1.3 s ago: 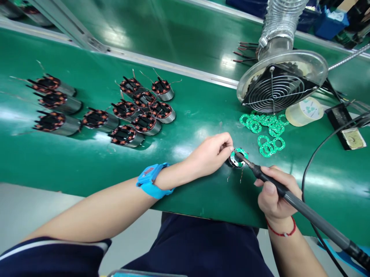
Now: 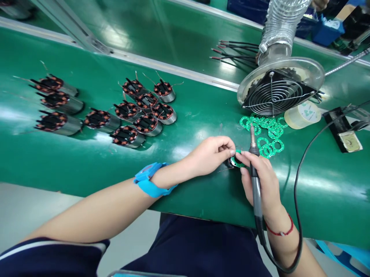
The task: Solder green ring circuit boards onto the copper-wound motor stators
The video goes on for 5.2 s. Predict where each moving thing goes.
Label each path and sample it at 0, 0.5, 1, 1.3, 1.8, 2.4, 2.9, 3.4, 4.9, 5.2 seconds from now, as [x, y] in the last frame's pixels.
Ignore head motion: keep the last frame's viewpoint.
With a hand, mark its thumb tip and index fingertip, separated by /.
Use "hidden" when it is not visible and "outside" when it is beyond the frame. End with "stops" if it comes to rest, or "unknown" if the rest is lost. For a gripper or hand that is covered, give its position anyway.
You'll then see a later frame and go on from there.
soldering iron: [256, 181] [286, 196] [256, 176] [259, 168] [252, 178] [289, 194] [287, 195] [261, 172] [273, 176] [273, 176]
copper-wound stator with green ring board: [236, 159] [237, 160] [237, 159] [240, 158] [238, 160] [238, 158] [238, 157] [238, 157] [193, 83] [193, 83]
copper-wound motor stator: [165, 114] [165, 114] [165, 114] [165, 114] [165, 114] [165, 114] [165, 114] [165, 114] [165, 114] [184, 132]
left hand: [233, 151]/[233, 156] [228, 149]/[230, 155] [228, 149]/[230, 156] [229, 158]/[231, 156] [235, 155]/[234, 158] [233, 145]/[233, 150] [233, 144]/[234, 149] [236, 165]/[244, 146] [208, 124]/[202, 105] [189, 120]/[185, 102]
right hand: [242, 168]/[241, 150] [265, 185]/[259, 170] [243, 170]/[244, 149] [239, 166]/[249, 145] [238, 169]/[239, 151] [264, 176]/[264, 162] [263, 177]/[268, 163] [244, 163]/[256, 146] [255, 166]/[267, 150] [259, 165]/[267, 151]

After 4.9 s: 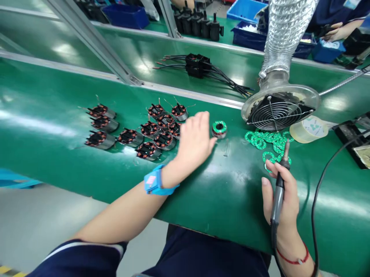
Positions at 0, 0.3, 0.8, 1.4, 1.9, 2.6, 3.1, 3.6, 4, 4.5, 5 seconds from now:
soldering iron: [279, 192] [279, 192] [297, 194] [268, 176] [269, 174] [303, 206] [299, 203] [304, 207] [301, 212] [302, 208] [302, 208]
copper-wound motor stator: [176, 130] [192, 146] [219, 175] [228, 162] [233, 159] [231, 171] [237, 167] [236, 167] [238, 167] [242, 169] [241, 169]
left hand: [216, 139]/[210, 123] [198, 136]/[196, 121] [213, 176]/[224, 163] [222, 152]/[224, 140] [235, 169]/[237, 150] [232, 180]/[241, 162] [239, 175]/[244, 162] [239, 176]/[243, 162] [241, 177]/[244, 163] [244, 178]/[247, 164] [242, 176]/[247, 164]
right hand: [261, 181]/[272, 165] [264, 180]/[272, 166] [282, 177]/[284, 164] [261, 174]/[260, 158] [255, 171]/[259, 156] [279, 188]/[281, 179] [272, 186]/[271, 180] [280, 190]/[277, 185] [276, 194]/[274, 190] [278, 191]/[277, 186] [277, 191]/[276, 186]

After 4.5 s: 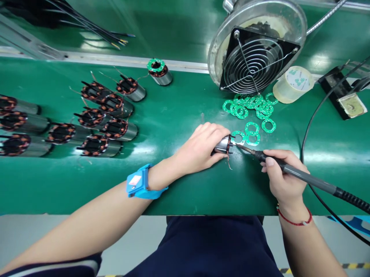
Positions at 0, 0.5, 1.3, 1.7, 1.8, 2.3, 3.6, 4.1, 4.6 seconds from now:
soldering iron: [289, 169] [289, 170] [276, 166] [274, 162] [268, 159] [257, 171] [258, 165] [256, 170] [256, 169]
copper-wound motor stator: [223, 144] [223, 144] [220, 143] [223, 152] [224, 154] [226, 158] [231, 158] [227, 154] [226, 154]
green ring circuit board: [238, 138] [238, 138] [238, 138] [239, 142] [232, 155] [241, 165] [234, 156] [230, 153] [230, 152]
left hand: [228, 153]/[230, 137] [226, 151]/[229, 137] [227, 152]/[227, 136] [228, 166]/[230, 143] [228, 166]/[232, 147] [225, 169]/[231, 152] [236, 164]/[241, 152] [230, 161]/[236, 134] [230, 161]/[234, 138]
right hand: [264, 158]/[263, 153] [263, 159]/[262, 154] [258, 154]/[259, 135] [248, 146]/[257, 130] [244, 147]/[250, 129] [234, 170]/[244, 148] [242, 164]/[247, 144] [240, 166]/[246, 149] [241, 166]/[246, 148]

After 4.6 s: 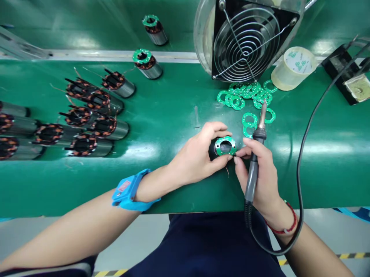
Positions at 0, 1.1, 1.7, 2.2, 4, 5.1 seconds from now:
soldering iron: [254, 162] [246, 154] [281, 170] hidden [278, 171] [270, 155]
left hand: [227, 155]/[230, 130] [221, 139]/[217, 141] [213, 136]/[211, 142] [211, 138]/[210, 145] [209, 136]/[209, 141] [216, 131]/[213, 136]
right hand: [239, 159]/[242, 140] [223, 155]/[227, 126] [252, 163]/[250, 140] unknown

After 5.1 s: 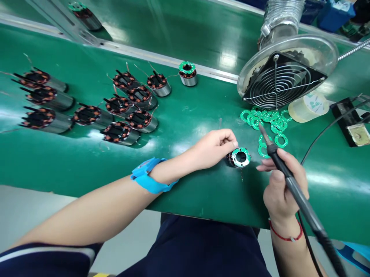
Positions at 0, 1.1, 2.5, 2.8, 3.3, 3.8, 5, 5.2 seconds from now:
soldering iron: [289, 178] [297, 194] [257, 171] [257, 184] [301, 199] [302, 203] [261, 168] [264, 168]
copper-wound motor stator: [238, 158] [237, 159] [242, 160] [240, 159] [242, 161] [243, 160] [242, 157] [247, 157]
green ring circuit board: [241, 157] [240, 159] [244, 159] [242, 158] [245, 159] [245, 159] [245, 157] [251, 155]
left hand: [237, 145]/[233, 149] [230, 149]/[227, 152] [237, 151]/[236, 155] [234, 152]/[234, 157] [233, 151]/[230, 158] [231, 151]/[229, 159] [237, 166]/[246, 144] [235, 169]/[245, 149]
right hand: [271, 172]/[279, 151] [277, 184]/[280, 161] [238, 169]/[243, 147] [245, 168]/[240, 153] [276, 185]/[274, 169] [275, 186]/[278, 170] [243, 166]/[251, 147] [246, 164]/[256, 146]

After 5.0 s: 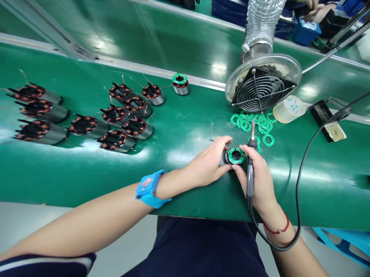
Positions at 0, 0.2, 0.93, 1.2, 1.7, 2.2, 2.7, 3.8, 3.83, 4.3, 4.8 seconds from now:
soldering iron: [250, 165] [253, 165] [288, 159] [289, 156] [297, 161] [280, 161] [260, 153] [290, 174] [290, 174] [296, 177] [296, 179]
copper-wound stator with green ring board: [180, 84] [180, 84] [180, 68] [187, 51] [181, 35] stops
copper-wound motor stator: [232, 156] [237, 155] [194, 83] [200, 58] [192, 45] stops
copper-wound motor stator: [153, 94] [153, 94] [153, 94] [153, 94] [153, 94] [208, 126] [229, 145] [233, 151] stops
green ring circuit board: [235, 155] [240, 153] [196, 71] [205, 44] [179, 55] stops
left hand: [229, 165]/[236, 145] [227, 168]/[236, 149] [196, 106]/[194, 95] [199, 84]/[193, 72] [169, 76]/[160, 76] [211, 129]/[208, 131] [222, 156]/[224, 136] [233, 158]/[241, 144] stops
right hand: [234, 165]/[240, 146] [237, 163]/[245, 145] [273, 151]/[281, 136] [277, 149]/[281, 137] [286, 146]/[288, 136] [267, 152]/[266, 141] [251, 156]/[249, 143] [270, 165]/[265, 161] [270, 165]/[265, 161] [277, 168]/[272, 166] [276, 169]/[271, 168]

